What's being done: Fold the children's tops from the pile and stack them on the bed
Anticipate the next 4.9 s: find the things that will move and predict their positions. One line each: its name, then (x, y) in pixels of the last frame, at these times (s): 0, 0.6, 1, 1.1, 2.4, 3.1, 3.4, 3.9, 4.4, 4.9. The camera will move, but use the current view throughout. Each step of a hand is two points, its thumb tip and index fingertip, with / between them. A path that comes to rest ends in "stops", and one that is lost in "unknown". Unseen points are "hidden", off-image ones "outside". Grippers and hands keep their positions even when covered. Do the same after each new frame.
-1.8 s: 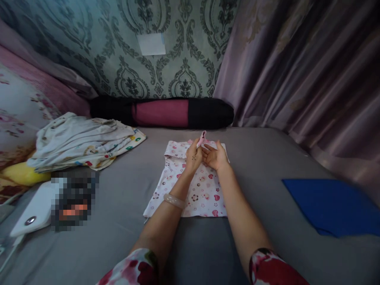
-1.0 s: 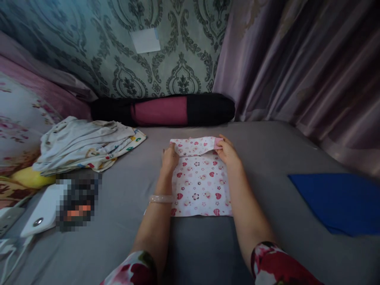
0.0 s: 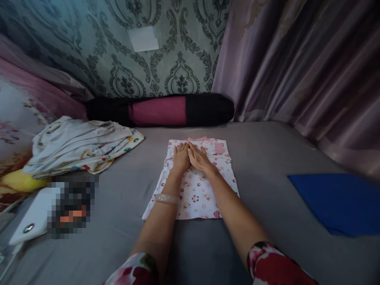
left hand: (189, 152)/(190, 144) (188, 150)/(186, 144) (185, 149)/(181, 143) (185, 149)/(179, 143) (182, 149)/(173, 144) (188, 148)/(182, 142) (194, 151)/(191, 145) (194, 152)/(190, 145) (190, 147)/(186, 142) (190, 148)/(185, 141)
right hand: (189, 150)/(187, 142) (192, 152)/(190, 145) (194, 151)/(193, 145) (195, 151)/(195, 144) (213, 147)/(220, 143) (204, 147)/(208, 140) (197, 150)/(198, 144) stops

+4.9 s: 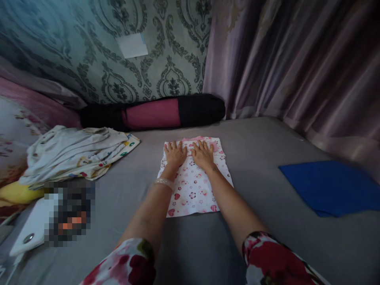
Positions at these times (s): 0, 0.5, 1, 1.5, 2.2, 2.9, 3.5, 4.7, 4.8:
white and pink patterned children's top: (191, 176) (191, 176) (191, 176) (191, 176) (192, 178) (192, 166) (191, 156) (192, 152) (192, 152)
left hand: (185, 148)/(181, 142) (186, 154)/(180, 145) (175, 178)/(174, 167) (156, 197)/(153, 189) (154, 210)/(150, 202) (159, 183)/(159, 170) (159, 149)/(161, 152) (164, 140)/(164, 145) (164, 142)/(164, 150)
right hand: (193, 150)/(195, 142) (194, 149)/(201, 142) (201, 176)/(200, 164) (230, 196)/(230, 184) (235, 199)/(236, 197) (228, 170)/(226, 172) (223, 149)/(221, 150) (218, 141)/(221, 144) (218, 140)/(221, 145)

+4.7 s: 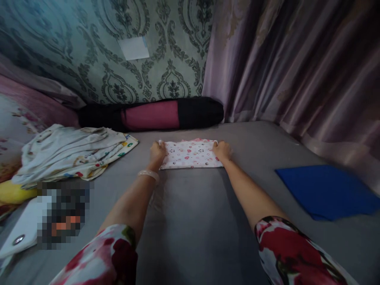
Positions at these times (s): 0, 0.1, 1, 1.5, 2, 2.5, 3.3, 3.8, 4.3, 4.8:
left hand: (163, 142)/(162, 146) (162, 143)/(162, 151) (163, 162)/(159, 163) (163, 162)/(158, 161) (184, 152)/(182, 146) (185, 153)/(184, 147) (185, 152)/(181, 146) (181, 151)/(174, 145) (174, 151)/(166, 147) (171, 152)/(165, 147)
right hand: (216, 143)/(219, 147) (217, 143)/(219, 147) (219, 159)/(223, 158) (219, 158)/(224, 158) (188, 150)/(187, 144) (187, 153)/(186, 147) (188, 152)/(188, 145) (193, 151)/(196, 143) (203, 150)/(207, 142) (209, 148)/(215, 143)

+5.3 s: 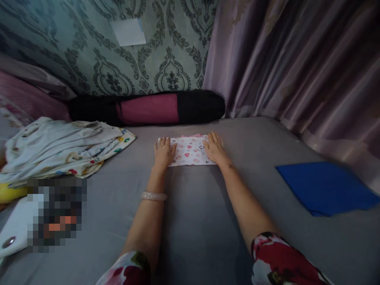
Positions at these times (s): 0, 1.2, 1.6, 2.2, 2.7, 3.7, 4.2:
right hand: (204, 142)/(209, 135) (199, 147)/(201, 141) (198, 146)/(200, 140) (195, 148)/(198, 142) (192, 148)/(193, 141) (182, 147)/(185, 140) (174, 146)/(177, 139)

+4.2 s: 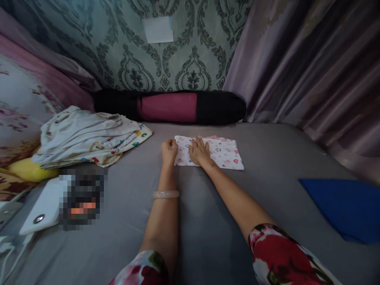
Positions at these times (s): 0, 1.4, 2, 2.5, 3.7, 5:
left hand: (174, 141)/(177, 141) (168, 141)/(172, 142) (160, 143)/(162, 142) (163, 143)/(164, 143) (176, 139)/(178, 139) (198, 149)/(195, 143)
right hand: (190, 145)/(193, 139) (174, 144)/(175, 138) (171, 151)/(172, 144) (172, 150)/(173, 144) (203, 149)/(206, 142) (223, 146)/(227, 140)

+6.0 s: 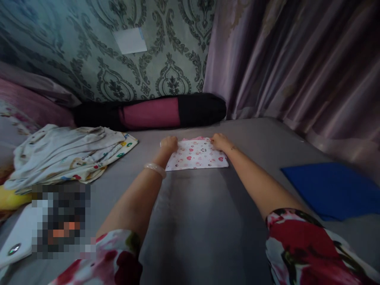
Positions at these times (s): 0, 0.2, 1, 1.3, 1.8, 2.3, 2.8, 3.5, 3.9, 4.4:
white and pink patterned children's top: (195, 154) (193, 154) (193, 154) (193, 153) (192, 143) (200, 174) (198, 180) (195, 176) stops
left hand: (178, 144)/(178, 145) (178, 142)/(178, 141) (175, 146)/(177, 143) (175, 144)/(176, 142) (169, 132)/(166, 130) (165, 181)/(171, 177) (156, 194)/(168, 190) (190, 174)/(194, 167) (193, 170)/(194, 162) (192, 169)/(189, 161)
right hand: (211, 140)/(212, 140) (214, 143)/(211, 141) (210, 141)/(210, 138) (215, 138)/(214, 137) (225, 124)/(224, 122) (239, 179)/(231, 177) (243, 198)/(230, 196) (201, 174)/(198, 164) (195, 173)/(193, 162) (200, 169)/(201, 160)

